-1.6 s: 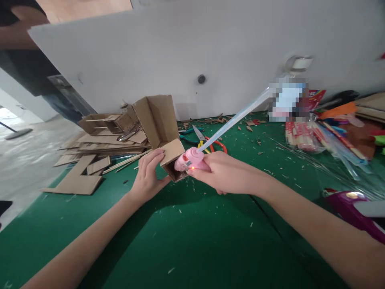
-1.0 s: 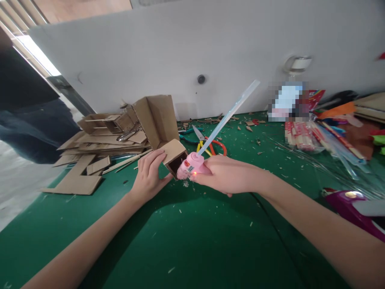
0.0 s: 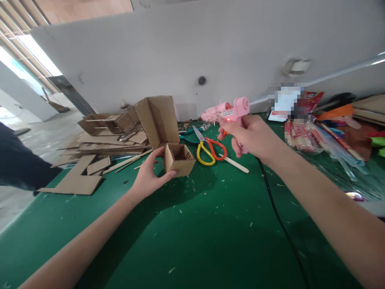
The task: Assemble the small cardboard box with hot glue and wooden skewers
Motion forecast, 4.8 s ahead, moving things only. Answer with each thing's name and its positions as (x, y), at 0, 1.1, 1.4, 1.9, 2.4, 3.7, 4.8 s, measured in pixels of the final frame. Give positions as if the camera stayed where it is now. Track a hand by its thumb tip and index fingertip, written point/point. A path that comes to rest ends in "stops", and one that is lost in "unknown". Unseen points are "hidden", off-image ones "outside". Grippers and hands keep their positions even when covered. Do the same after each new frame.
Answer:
small cardboard box: (179, 160) (173, 154) (171, 152) (171, 151) (174, 154) (178, 167) (178, 172)
pink hot glue gun: (230, 115) (238, 132) (236, 133) (237, 136) stops
left hand: (175, 171)/(166, 149) (156, 146)/(175, 157) (152, 146)/(176, 160) (153, 145)/(175, 159) (158, 151)/(176, 157) (178, 193)/(174, 153) (181, 195)/(176, 158)
right hand: (218, 120)/(221, 135) (233, 136)/(234, 135) (233, 137)/(235, 137) (237, 146)/(242, 153) (219, 148)/(229, 156) (189, 193)/(189, 127) (188, 197)/(186, 141)

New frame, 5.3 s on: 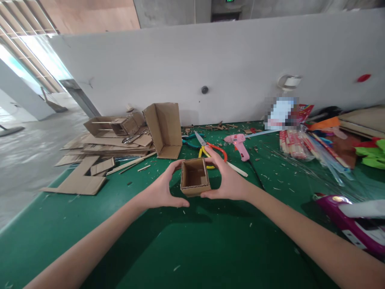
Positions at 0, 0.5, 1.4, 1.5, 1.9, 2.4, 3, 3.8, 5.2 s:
small cardboard box: (195, 177) (196, 178) (204, 183) stops
wooden skewer: hidden hidden (165, 163) (167, 158) (189, 147) (191, 140) (190, 138) (194, 139) (198, 147)
left hand: (186, 199)/(185, 159) (141, 162)/(134, 167) (171, 158)/(173, 145) (172, 152)/(175, 135) (193, 137)/(196, 135) (188, 129)/(186, 133) (178, 118)/(177, 127) (187, 126)/(185, 132) (188, 141)/(191, 144)
right hand: (203, 196)/(206, 146) (202, 198)/(207, 150) (203, 203)/(196, 152) (203, 205)/(189, 155) (204, 195)/(192, 153) (198, 156)/(193, 151) (203, 150)/(199, 152) (204, 148)/(201, 154) (214, 150)/(210, 154)

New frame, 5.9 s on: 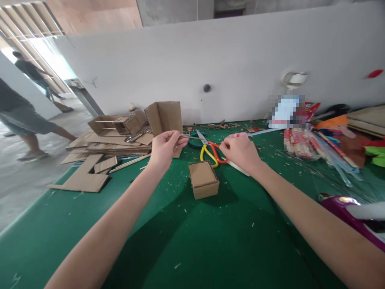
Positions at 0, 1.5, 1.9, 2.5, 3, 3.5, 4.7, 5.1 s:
small cardboard box: (204, 180) (202, 169) (199, 156) (202, 161) stops
wooden skewer: (197, 139) (216, 144) hidden hidden hidden hidden hidden hidden
left hand: (180, 131)/(181, 134) (200, 187)/(202, 147) (195, 177)/(190, 142) (199, 180)/(195, 147) (201, 178)/(196, 146) (200, 180)/(197, 147) (199, 180)/(195, 142) (199, 182)/(196, 143)
right hand: (224, 144)/(223, 148) (219, 139)/(211, 136) (209, 176)/(201, 135) (208, 180)/(200, 145) (208, 179)/(200, 137) (210, 181)/(204, 148) (210, 179)/(203, 141) (209, 182)/(199, 143)

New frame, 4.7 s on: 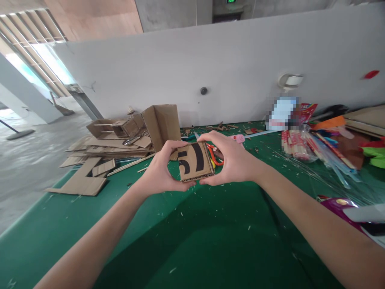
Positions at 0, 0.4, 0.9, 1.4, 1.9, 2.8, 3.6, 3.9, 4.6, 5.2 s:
small cardboard box: (195, 161) (195, 163) (195, 164) (195, 162) (194, 160) (195, 160) (192, 158) (192, 160) (191, 159) (188, 158)
left hand: (193, 184)/(187, 146) (192, 185)/(189, 147) (193, 186)/(189, 148) (192, 184)/(187, 150) (193, 182)/(182, 148) (196, 177)/(187, 140) (193, 180)/(186, 139) (193, 183)/(188, 143) (195, 176)/(187, 142) (194, 180)/(185, 132)
right hand: (202, 183)/(196, 144) (202, 185)/(192, 147) (202, 185)/(191, 150) (202, 183)/(195, 146) (200, 180)/(195, 141) (201, 164)/(199, 140) (202, 177)/(195, 139) (201, 179)/(194, 142) (199, 180)/(193, 142) (200, 175)/(194, 137)

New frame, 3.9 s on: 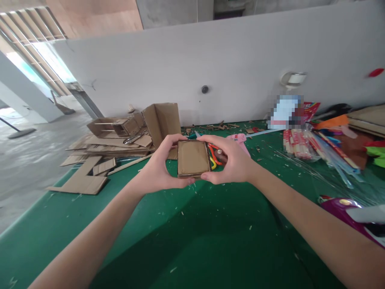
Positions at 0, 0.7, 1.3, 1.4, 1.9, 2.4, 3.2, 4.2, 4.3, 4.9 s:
small cardboard box: (193, 159) (192, 158) (189, 157) (190, 159) (192, 156) (192, 158) (180, 147) stops
pink hot glue gun: (240, 140) (240, 140) (240, 140) (240, 140) (240, 140) (240, 140) (240, 140) (234, 137) (236, 131) (214, 138)
wooden skewer: (219, 152) (216, 152) hidden hidden hidden hidden hidden (214, 184) stops
left hand: (194, 182)/(189, 141) (196, 176)/(188, 141) (195, 179)/(187, 130) (195, 182)/(189, 132) (191, 177)/(185, 137) (190, 171)/(193, 138) (180, 169)/(172, 123) (172, 160)/(182, 126) (171, 160)/(181, 126) (180, 164)/(178, 131)
right hand: (202, 178)/(195, 141) (200, 180)/(194, 140) (201, 174)/(195, 136) (202, 179)/(194, 138) (204, 179)/(195, 134) (203, 173)/(196, 134) (203, 179)/(197, 155) (231, 144)/(231, 146) (232, 139)/(232, 138) (209, 149)/(219, 159)

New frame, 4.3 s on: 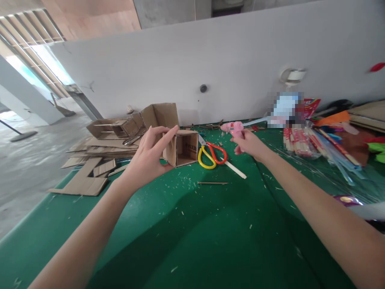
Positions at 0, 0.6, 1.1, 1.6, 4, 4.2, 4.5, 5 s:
small cardboard box: (182, 149) (180, 149) (182, 153) (184, 165) (184, 166) (184, 167) (178, 158) (176, 159)
pink hot glue gun: (235, 130) (210, 138) (206, 141) (221, 126) (214, 140) (214, 143) (207, 150) (200, 153)
left hand: (170, 161)/(179, 126) (179, 165)/(176, 131) (183, 168)/(180, 138) (181, 179)/(182, 150) (169, 176)/(167, 144) (182, 177)/(183, 148) (170, 169)/(176, 145) (170, 169)/(181, 141)
right hand: (231, 138)/(232, 137) (207, 149)/(218, 159) (199, 152)/(207, 163) (215, 136)/(223, 149) (210, 152)/(219, 163) (211, 155)/(227, 165) (208, 163)/(221, 169) (201, 165)/(210, 169)

